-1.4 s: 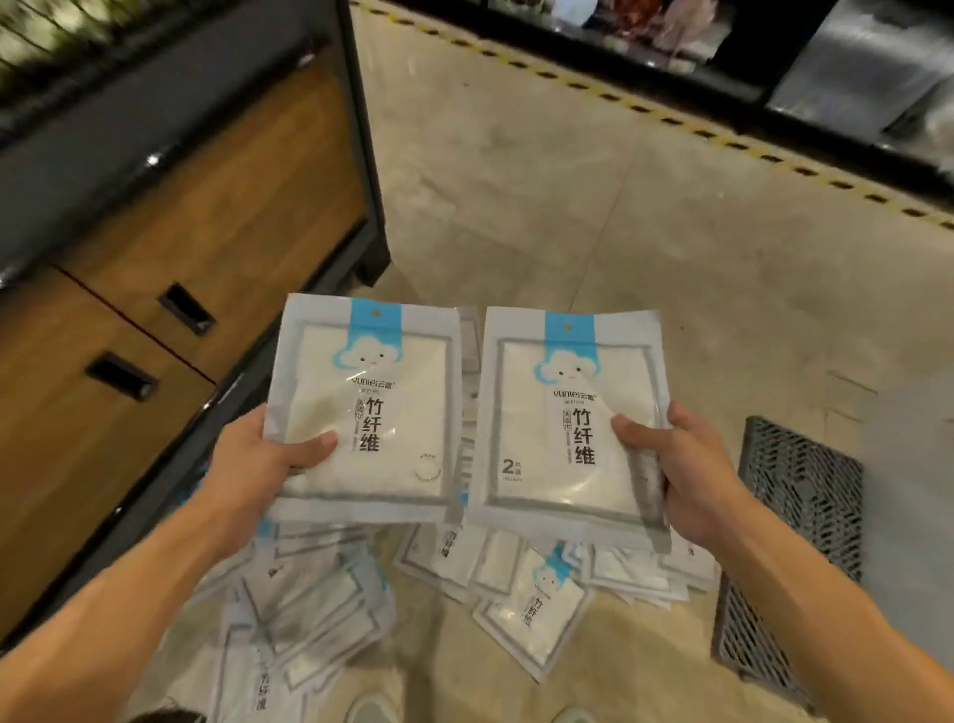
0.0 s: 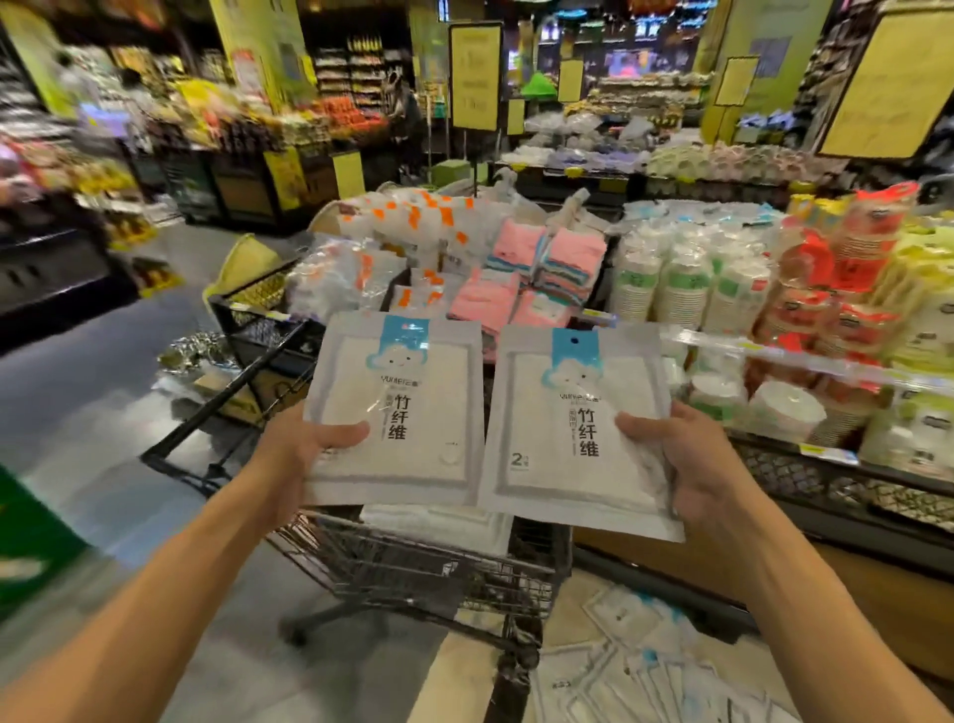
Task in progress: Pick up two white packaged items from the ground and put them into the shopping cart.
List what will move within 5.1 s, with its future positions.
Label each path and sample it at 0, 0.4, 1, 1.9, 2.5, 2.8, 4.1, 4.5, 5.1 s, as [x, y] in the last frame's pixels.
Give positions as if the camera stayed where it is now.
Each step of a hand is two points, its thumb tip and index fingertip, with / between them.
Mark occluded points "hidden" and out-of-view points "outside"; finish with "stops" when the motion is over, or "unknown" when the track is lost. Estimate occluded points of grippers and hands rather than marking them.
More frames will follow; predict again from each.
white cloth packet with blue tab: [396, 410] [314, 401] [357, 408] [406, 487] stops
white cloth packet with blue tab: [578, 428] [476, 413] [480, 422] [473, 496] stops
left hand: [376, 435]/[364, 405] [284, 416]/[286, 394] [337, 415]/[334, 403] [394, 491]/[388, 485] [394, 483]/[386, 451] [400, 433]/[392, 416] [550, 388]/[578, 365] [640, 542]/[684, 503] outside
right hand: [611, 425]/[618, 406] [488, 404]/[502, 390] [488, 408]/[499, 401] [474, 485]/[482, 484] [471, 484]/[502, 468] [462, 439]/[484, 426] [639, 518]/[746, 552] outside outside

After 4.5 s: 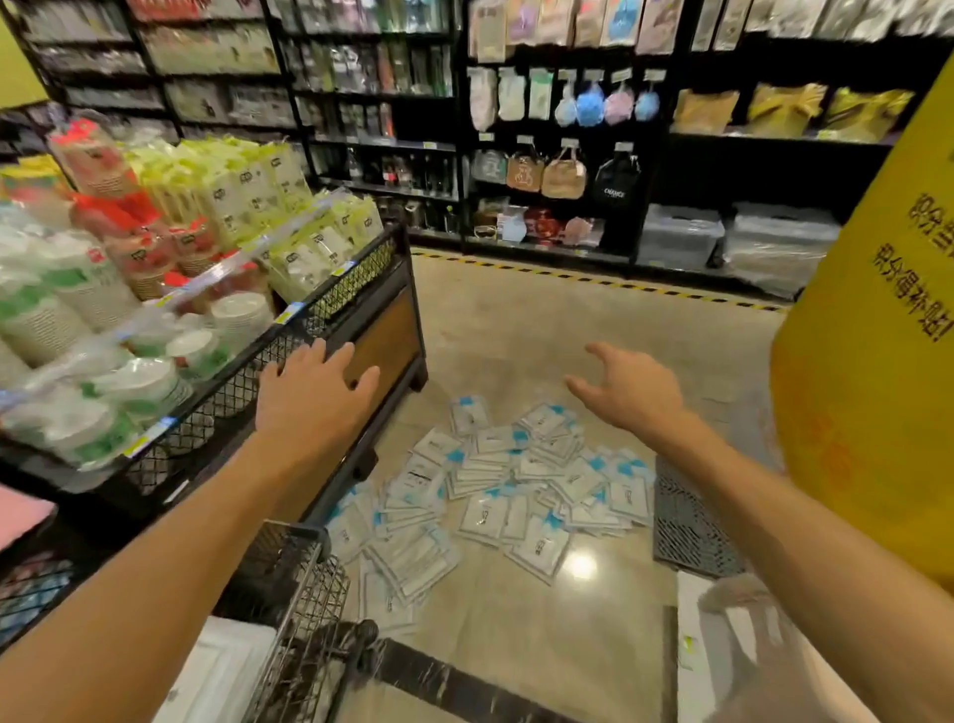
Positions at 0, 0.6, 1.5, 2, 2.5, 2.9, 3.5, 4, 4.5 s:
white cloth packet with blue tab: [484, 514] [484, 514] [484, 514] [484, 514] [483, 516] [482, 523] [476, 452] [384, 329] [194, 350]
white cloth packet with blue tab: [540, 547] [540, 547] [540, 547] [540, 547] [544, 544] [558, 550] [552, 455] [471, 306] [331, 287]
left hand: [375, 366]/[348, 340] [503, 345]/[480, 329] [505, 451]/[496, 446] [492, 514]/[485, 502] [488, 515]/[465, 508] [482, 524]/[474, 519] [467, 455]/[466, 447] [373, 331]/[369, 322] [177, 359]/[165, 352]
right hand: [561, 373]/[587, 342] [637, 358]/[658, 345] [567, 464]/[584, 453] [554, 538]/[577, 533] [548, 547]/[565, 554] [565, 556]/[573, 552] [561, 454]/[565, 451] [479, 297]/[483, 292] [340, 272]/[334, 265]

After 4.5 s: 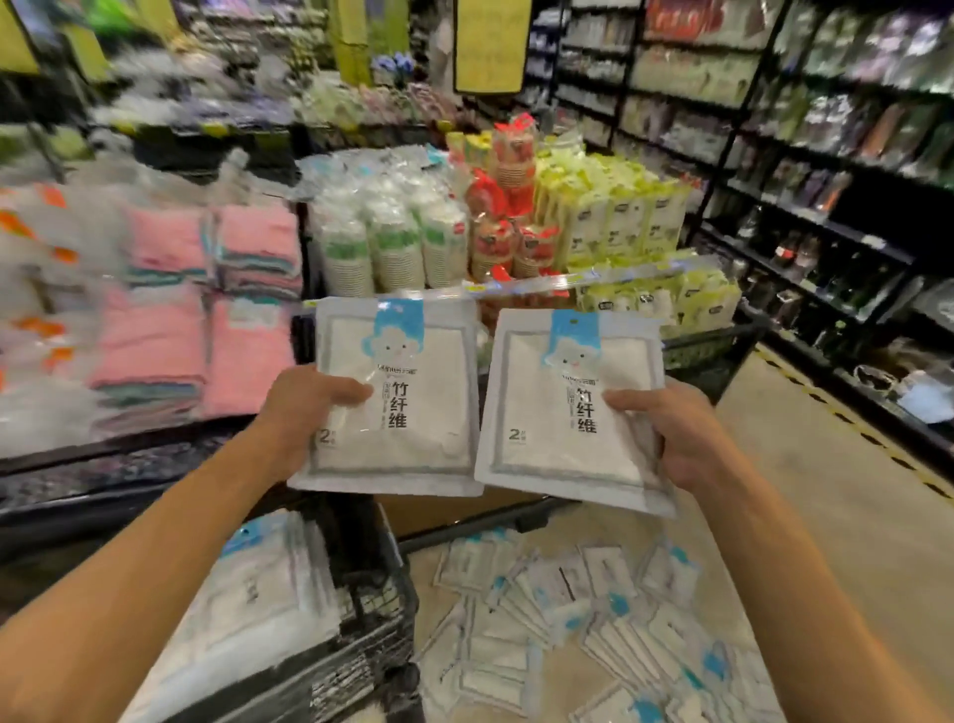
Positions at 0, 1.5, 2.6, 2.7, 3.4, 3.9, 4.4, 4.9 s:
white cloth packet with blue tab: [394, 397] outside [124, 661] [124, 661] [124, 661] [124, 661] [124, 661] hidden
white cloth packet with blue tab: [578, 408] [207, 586] [255, 598] [255, 598] [255, 598] [255, 598] [255, 598] hidden
left hand: [369, 401]/[370, 384] outside [115, 650]/[80, 638] [94, 627]/[73, 618] [2, 461]/[16, 452] [217, 568]/[255, 511] outside outside/[741, 720]
right hand: [600, 406]/[602, 387] [218, 566]/[230, 545] [232, 586]/[267, 547] [218, 571]/[247, 530] [143, 459]/[201, 435] outside/[485, 717] outside outside

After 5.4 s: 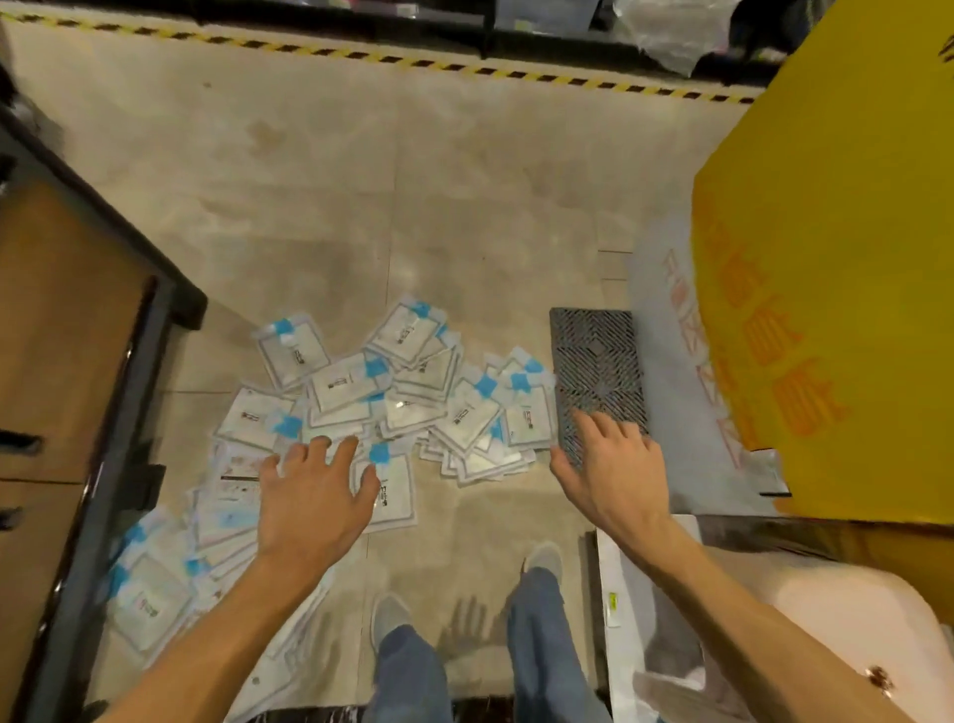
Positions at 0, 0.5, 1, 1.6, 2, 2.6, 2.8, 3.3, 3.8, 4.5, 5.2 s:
white cloth packet with blue tab: [468, 413] [468, 413] [469, 412] [473, 418] [478, 418] [470, 403] [450, 388] [313, 317] outside hidden hidden
white cloth packet with blue tab: [526, 413] [526, 413] [527, 411] [522, 417] [530, 424] [542, 412] [536, 399] [471, 300] outside hidden hidden
left hand: [369, 476]/[343, 466] [466, 424]/[453, 413] [467, 414]/[468, 389] [477, 420]/[444, 389] [479, 421]/[456, 411] [465, 400]/[460, 394] [444, 387]/[441, 381] [291, 318]/[288, 305] outside unknown
right hand: [552, 450]/[577, 427] [556, 414]/[570, 397] [524, 420]/[544, 405] [518, 423]/[533, 417] [534, 427]/[542, 420] [552, 416]/[555, 406] [550, 399]/[549, 388] [491, 286]/[490, 272] outside/[2, 63] unknown

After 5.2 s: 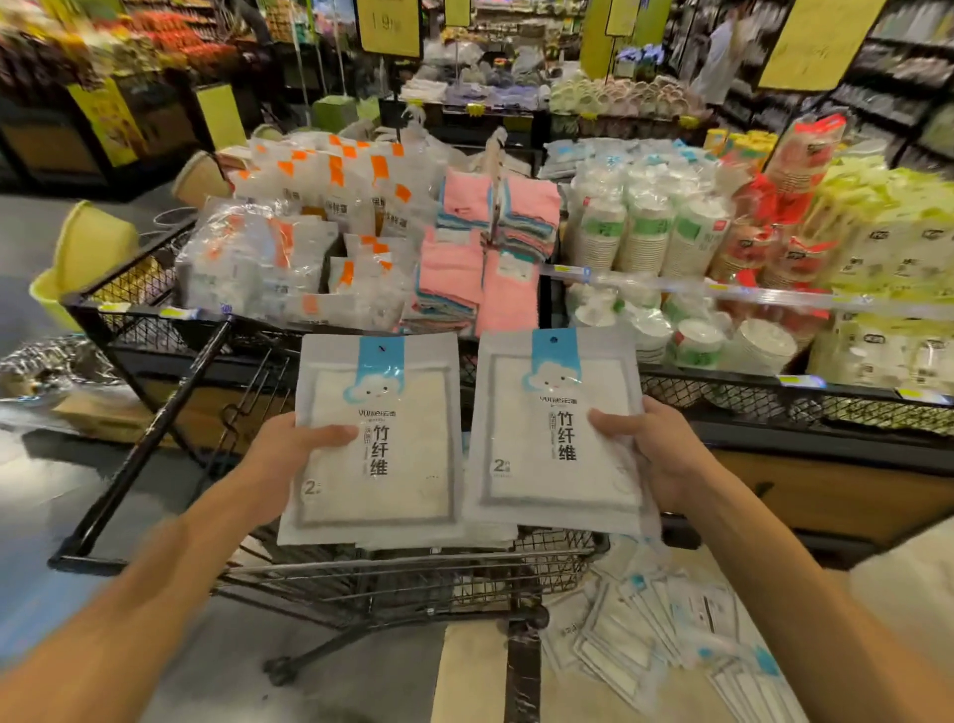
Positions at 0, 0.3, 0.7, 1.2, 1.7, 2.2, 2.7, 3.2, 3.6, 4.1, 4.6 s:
white cloth packet with blue tab: [377, 440] [377, 430] [375, 449] [377, 468] [385, 479] [387, 461] [387, 461] [387, 461] [387, 461] hidden hidden
white cloth packet with blue tab: [560, 432] [537, 416] [511, 428] [466, 461] [460, 477] [459, 477] [459, 477] [459, 477] [459, 477] hidden hidden
left hand: [357, 435]/[351, 420] [360, 436]/[355, 427] [359, 456]/[352, 457] [368, 472]/[363, 469] [378, 485]/[351, 469] [392, 427]/[371, 418] [419, 283]/[392, 276] [490, 240]/[477, 225] [633, 346]/[621, 323] outside/[942, 584] outside
right hand: [586, 423]/[590, 404] [560, 409]/[564, 395] [526, 419]/[531, 413] [480, 454]/[485, 449] [469, 469]/[485, 469] [456, 430]/[472, 414] [475, 292]/[491, 280] [583, 265]/[626, 258] [730, 411]/[806, 417] outside outside

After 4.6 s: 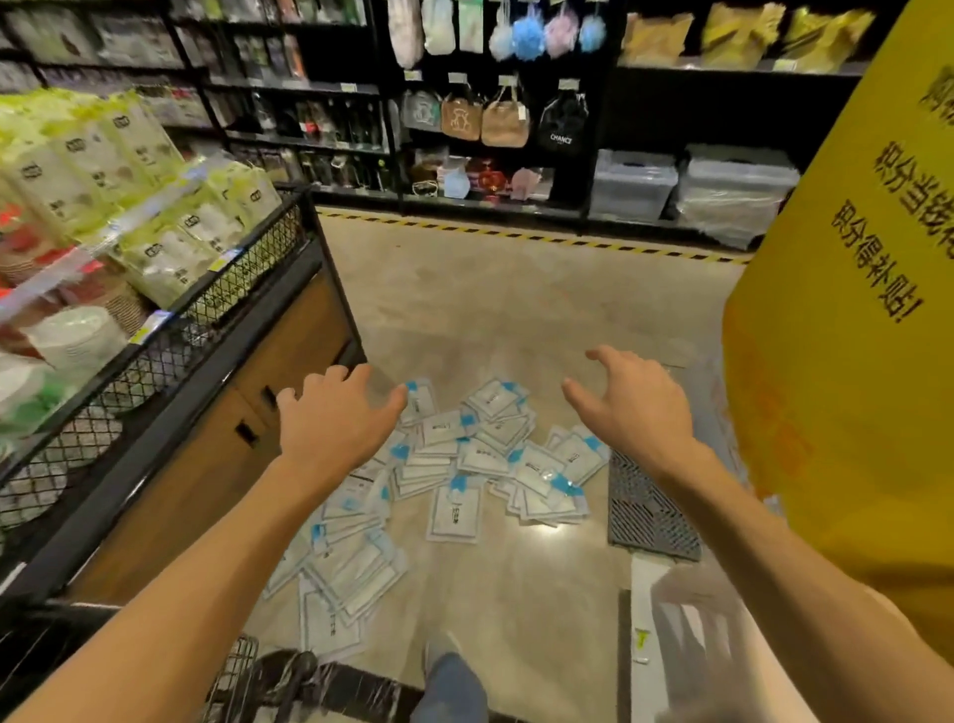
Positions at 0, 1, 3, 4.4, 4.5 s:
white cloth packet with blue tab: [456, 508] [456, 508] [457, 509] [319, 295] [273, 279]
white cloth packet with blue tab: [540, 471] [540, 471] [543, 472] [425, 284] [390, 264]
left hand: [402, 382]/[370, 370] [462, 391]/[448, 381] [456, 510]/[438, 511] [311, 301]/[298, 291] [263, 286]/[250, 277]
right hand: [558, 376]/[587, 349] [545, 383]/[562, 371] [529, 494]/[529, 495] [432, 271]/[432, 272] [398, 248]/[399, 252]

